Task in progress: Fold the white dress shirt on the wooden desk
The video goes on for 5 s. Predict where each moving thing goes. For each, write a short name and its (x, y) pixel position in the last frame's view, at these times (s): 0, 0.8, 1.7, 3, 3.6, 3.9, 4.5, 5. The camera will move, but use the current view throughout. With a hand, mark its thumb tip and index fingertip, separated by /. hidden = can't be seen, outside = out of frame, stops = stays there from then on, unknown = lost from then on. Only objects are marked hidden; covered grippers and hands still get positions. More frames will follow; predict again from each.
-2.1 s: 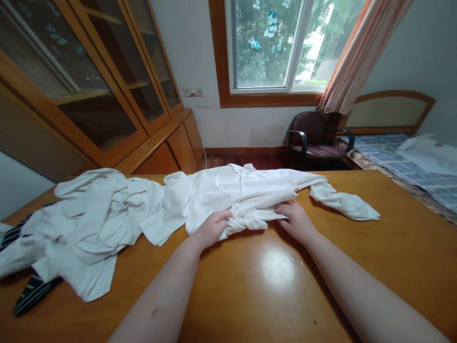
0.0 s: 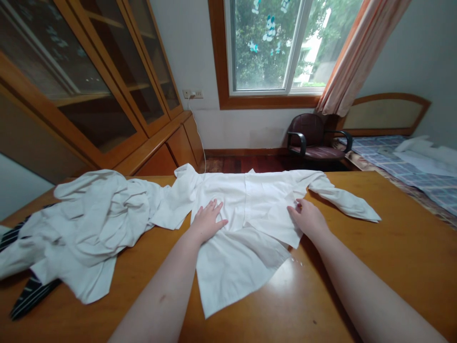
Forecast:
white dress shirt: (246, 215) (247, 215) (247, 217) (247, 221) (247, 221) (248, 221) (250, 227) (251, 228)
right hand: (290, 206)/(295, 201) (288, 210)/(294, 216) (289, 216)/(295, 219) (283, 226)/(279, 212) (300, 212)/(298, 210) (290, 213)/(292, 209) (294, 219)/(295, 210) (276, 221)/(276, 205)

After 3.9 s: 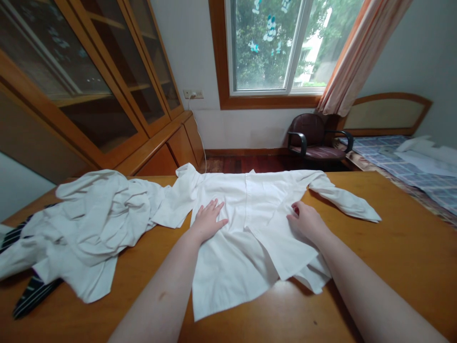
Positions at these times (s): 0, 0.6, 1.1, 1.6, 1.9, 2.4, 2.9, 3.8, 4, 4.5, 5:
white dress shirt: (248, 221) (251, 227) (251, 228) (252, 228) (252, 229) (252, 232) (253, 232) (255, 235) (255, 236) (255, 240) (252, 243)
left hand: (226, 220)/(223, 204) (226, 220)/(223, 204) (226, 215)/(224, 204) (234, 255)/(236, 226) (221, 281)/(227, 244) (202, 289)/(216, 253) (278, 325)/(287, 284) (238, 212)/(234, 196) (238, 215)/(235, 200) (239, 225)/(235, 207) (237, 232)/(232, 214)
right hand: (291, 214)/(293, 209) (295, 219)/(296, 210) (277, 222)/(277, 205) (277, 223)/(278, 205) unknown

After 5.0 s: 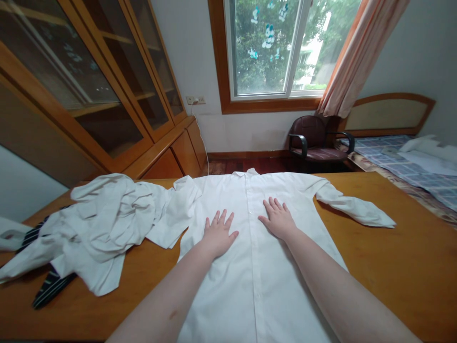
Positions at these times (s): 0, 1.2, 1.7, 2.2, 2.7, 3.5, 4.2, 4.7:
left hand: (237, 231)/(232, 214) (242, 218)/(235, 212) (242, 217)/(234, 203) (247, 234)/(246, 217) (289, 325)/(296, 290) (231, 214)/(228, 202) (197, 192)/(198, 190) (211, 202)/(206, 191)

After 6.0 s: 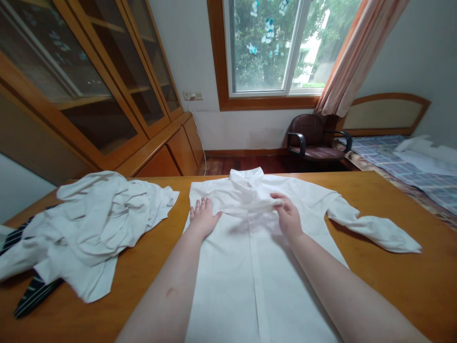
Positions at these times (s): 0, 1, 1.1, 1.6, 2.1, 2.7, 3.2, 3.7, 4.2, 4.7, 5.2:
left hand: (220, 212)/(208, 199) (228, 222)/(231, 210) (227, 221)/(230, 213) (225, 216)/(224, 207) (193, 209)/(190, 203) (186, 210)/(187, 211) (190, 206)/(190, 198) (190, 210)/(190, 197) (187, 204)/(192, 196) (193, 200)/(196, 194) (214, 207)/(209, 197)
right hand: (275, 206)/(270, 204) (314, 190)/(317, 190) (309, 190)/(318, 190) (304, 194)/(311, 188) (309, 189)/(307, 189) (302, 194)/(304, 197) (303, 196)/(304, 199) (302, 194)/(303, 198) (305, 195)/(300, 191) (294, 197)/(291, 189) (274, 207)/(275, 196)

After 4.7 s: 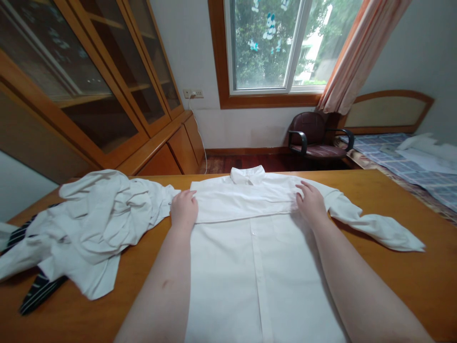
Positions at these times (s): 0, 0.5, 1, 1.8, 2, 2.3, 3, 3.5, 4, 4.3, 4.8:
left hand: (195, 199)/(197, 192) (215, 205)/(211, 195) (210, 201)/(203, 194) (207, 194)/(201, 183) (219, 197)/(213, 187) (203, 191)/(196, 184) (186, 218)/(183, 221) (209, 201)/(205, 194) (216, 206)/(209, 195) (216, 206)/(209, 195) unknown
right hand: (296, 195)/(293, 187) (275, 206)/(277, 194) (286, 197)/(289, 192) (285, 200)/(287, 190) (276, 205)/(275, 195) (278, 203)/(278, 194) (296, 198)/(299, 195) (281, 201)/(281, 191) (294, 199)/(302, 191) (314, 190)/(316, 187) unknown

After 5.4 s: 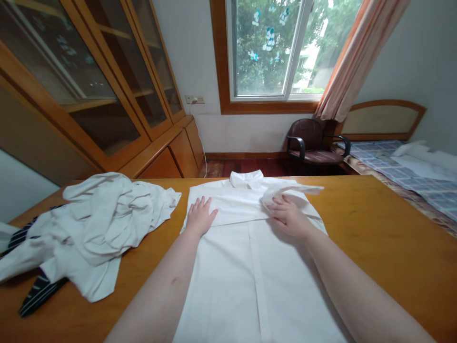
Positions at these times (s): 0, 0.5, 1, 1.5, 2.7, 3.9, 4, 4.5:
right hand: (277, 217)/(270, 218) (278, 207)/(285, 202) (259, 232)/(251, 222) (282, 210)/(283, 199) (311, 206)/(307, 203) (301, 188)/(296, 185) (294, 186)/(291, 184) (309, 183)/(310, 184)

